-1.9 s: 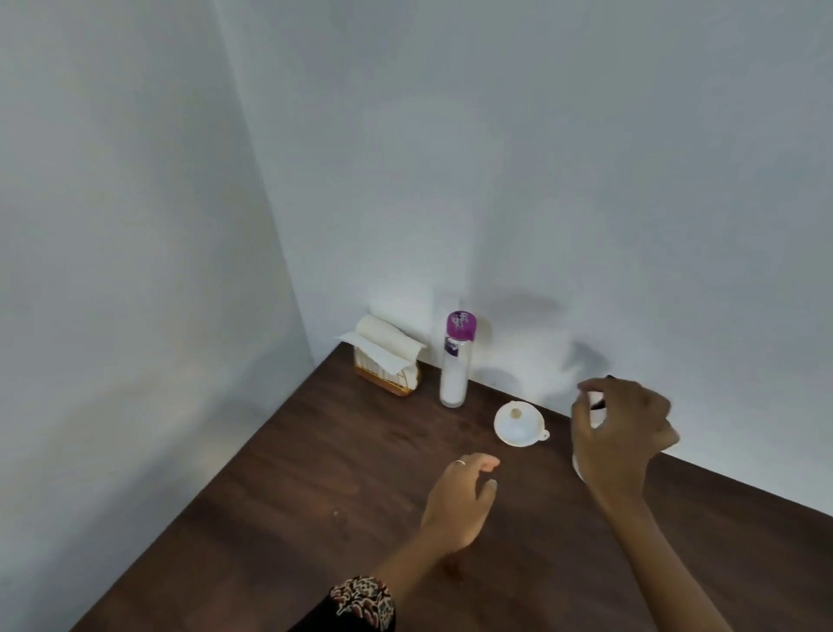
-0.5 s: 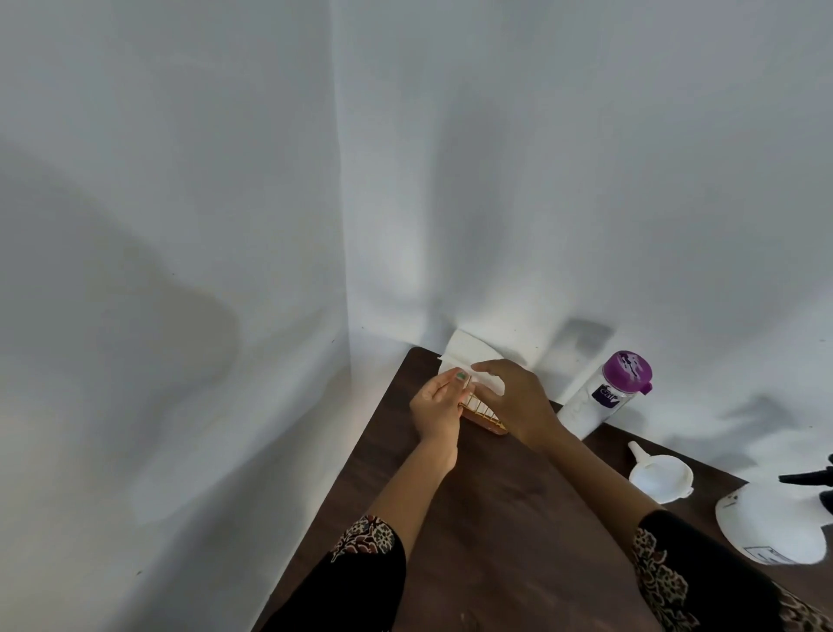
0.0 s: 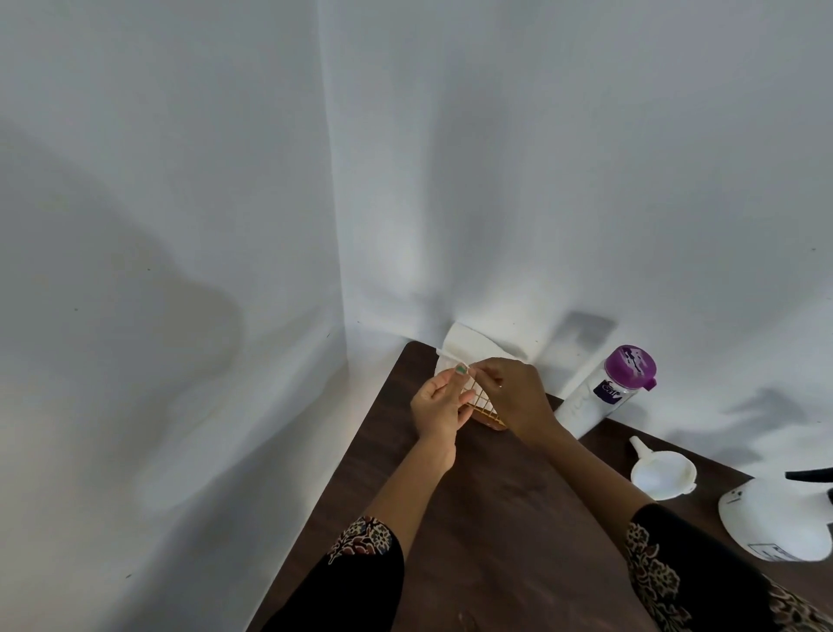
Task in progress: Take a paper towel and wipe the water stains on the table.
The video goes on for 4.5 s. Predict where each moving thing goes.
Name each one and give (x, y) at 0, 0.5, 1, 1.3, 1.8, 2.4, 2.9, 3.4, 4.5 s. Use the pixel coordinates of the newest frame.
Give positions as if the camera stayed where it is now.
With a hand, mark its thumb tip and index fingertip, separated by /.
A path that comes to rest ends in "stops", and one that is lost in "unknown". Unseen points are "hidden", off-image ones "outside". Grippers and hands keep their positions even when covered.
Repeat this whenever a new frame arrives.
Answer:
white paper towel sheet: (474, 374) (478, 386) (483, 390) (485, 389) (490, 390) (496, 403) (500, 391) (466, 397) (493, 489)
left hand: (465, 366)/(460, 372) (472, 370)/(466, 369) (478, 375)/(474, 368) (485, 389)/(473, 374) (485, 384)/(473, 375) (488, 393)/(481, 385) (491, 395)/(486, 394) (450, 409)/(451, 410) (456, 475)/(486, 468)
right hand: (473, 368)/(466, 372) (484, 367)/(471, 372) (489, 367)/(480, 370) (493, 367)/(483, 371) (487, 369)/(479, 368) (497, 394)/(494, 381) (503, 383)/(512, 374) (507, 356)/(493, 352) (558, 492)/(504, 503)

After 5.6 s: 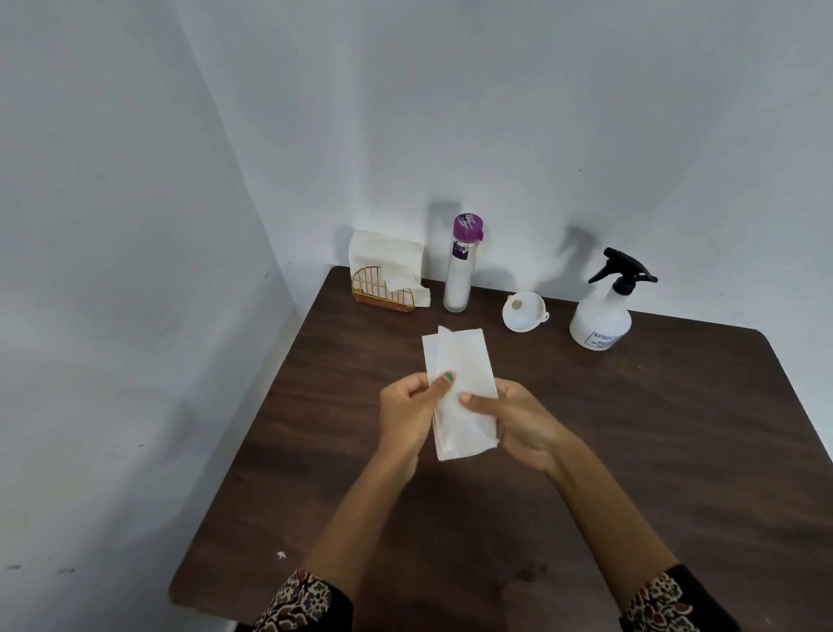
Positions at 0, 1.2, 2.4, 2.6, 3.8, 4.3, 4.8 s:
white paper towel sheet: (461, 394) (466, 411) (504, 373) (484, 373) (420, 405) (493, 377) (381, 499)
left hand: (451, 373)/(451, 381) (437, 368)/(457, 383) (342, 436)/(325, 408) (343, 436)/(325, 408) (338, 435)/(325, 407) (345, 443)/(332, 414) (343, 448)/(330, 420)
right hand: (457, 400)/(446, 383) (494, 394)/(477, 388) (516, 375)/(500, 360) (491, 390)/(476, 376) (404, 428)/(401, 407) (499, 400)/(479, 372) (388, 523)/(361, 505)

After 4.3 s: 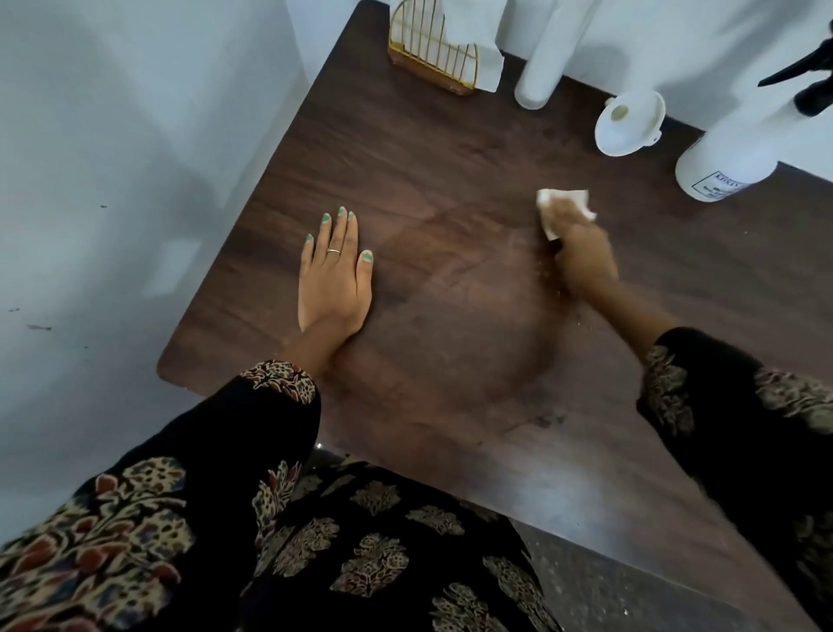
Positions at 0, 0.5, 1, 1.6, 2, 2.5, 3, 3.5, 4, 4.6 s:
white paper towel sheet: (562, 210) (398, 323) (533, 239) (598, 221) (427, 392) (556, 288) (638, 279) (500, 396) (516, 366) (530, 375)
left hand: (362, 253)/(348, 216) (359, 258)/(346, 222) (374, 280)/(348, 244) (386, 299)/(355, 264) (387, 300)/(356, 265) (395, 307)/(359, 273) (397, 309)/(360, 276) (401, 310)/(360, 279) (404, 314)/(362, 282) (474, 313)/(499, 325)
right hand: (560, 240)/(544, 200) (403, 348)/(374, 324) (522, 258)/(522, 232) (600, 237)/(588, 212) (445, 431)/(419, 415) (548, 316)/(546, 284) (636, 305)/(627, 269) (514, 435)/(492, 407) (523, 408)/(515, 366) (547, 384)/(520, 348)

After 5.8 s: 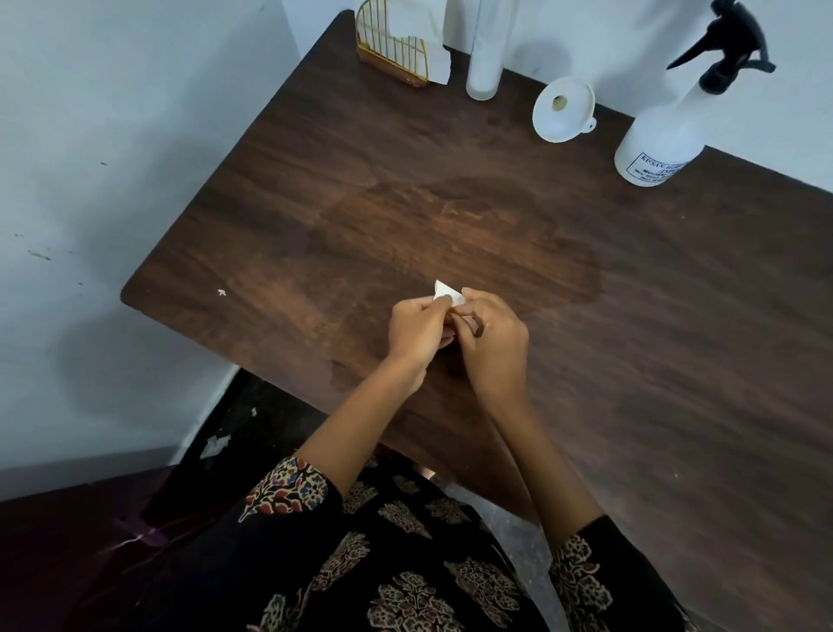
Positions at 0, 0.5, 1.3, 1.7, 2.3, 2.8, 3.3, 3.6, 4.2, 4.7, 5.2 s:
white paper towel sheet: (448, 296) (439, 297) (366, 188) (376, 219) (275, 347) (540, 206) (434, 281) (553, 237) (600, 251) (399, 375) (501, 311)
left hand: (448, 302)/(467, 313) (428, 270)/(457, 298) (292, 210)/(291, 201) (274, 197)/(277, 203) (291, 197)/(285, 200) (326, 221)/(303, 214) (334, 229)/(303, 218) (340, 234)/(306, 220) (346, 245)/(311, 227) (347, 251)/(313, 231) (350, 263)/(316, 240)
right hand: (459, 313)/(453, 304) (460, 303)/(443, 298) (378, 193)/(376, 193) (379, 229)/(368, 221) (299, 366)/(292, 359) (542, 227)/(538, 224) (439, 290)/(430, 280) (555, 249)/(559, 246) (616, 263)/(614, 252) (402, 389)/(406, 382) (512, 336)/(508, 327)

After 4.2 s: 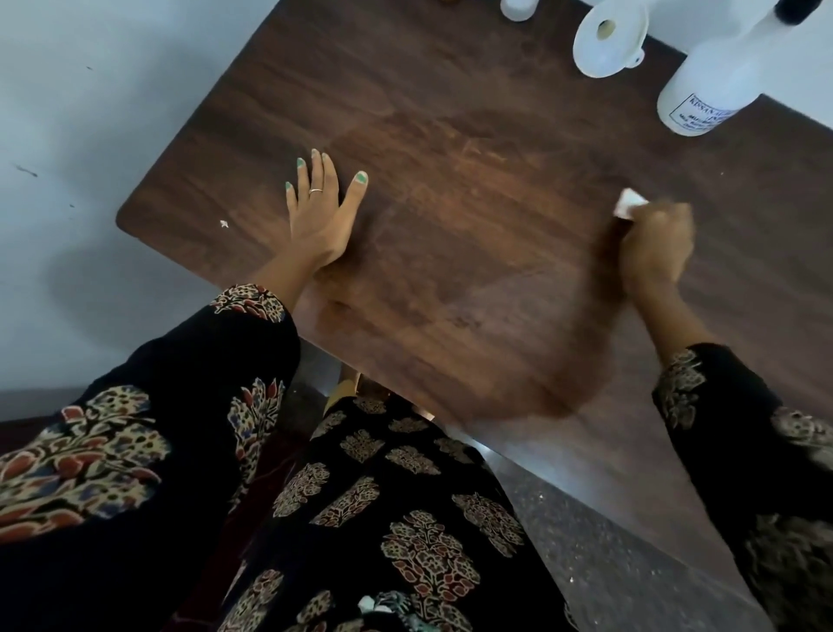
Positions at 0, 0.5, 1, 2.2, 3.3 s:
white paper towel sheet: (630, 205) (408, 322) (518, 263) (545, 304) outside
left hand: (359, 180)/(321, 158) (360, 186)/(323, 163) (363, 199)/(326, 173) (533, 285)/(540, 295) outside
right hand: (646, 219)/(645, 207) (411, 336)/(415, 330) (528, 289)/(525, 280) (535, 316)/(543, 301) outside

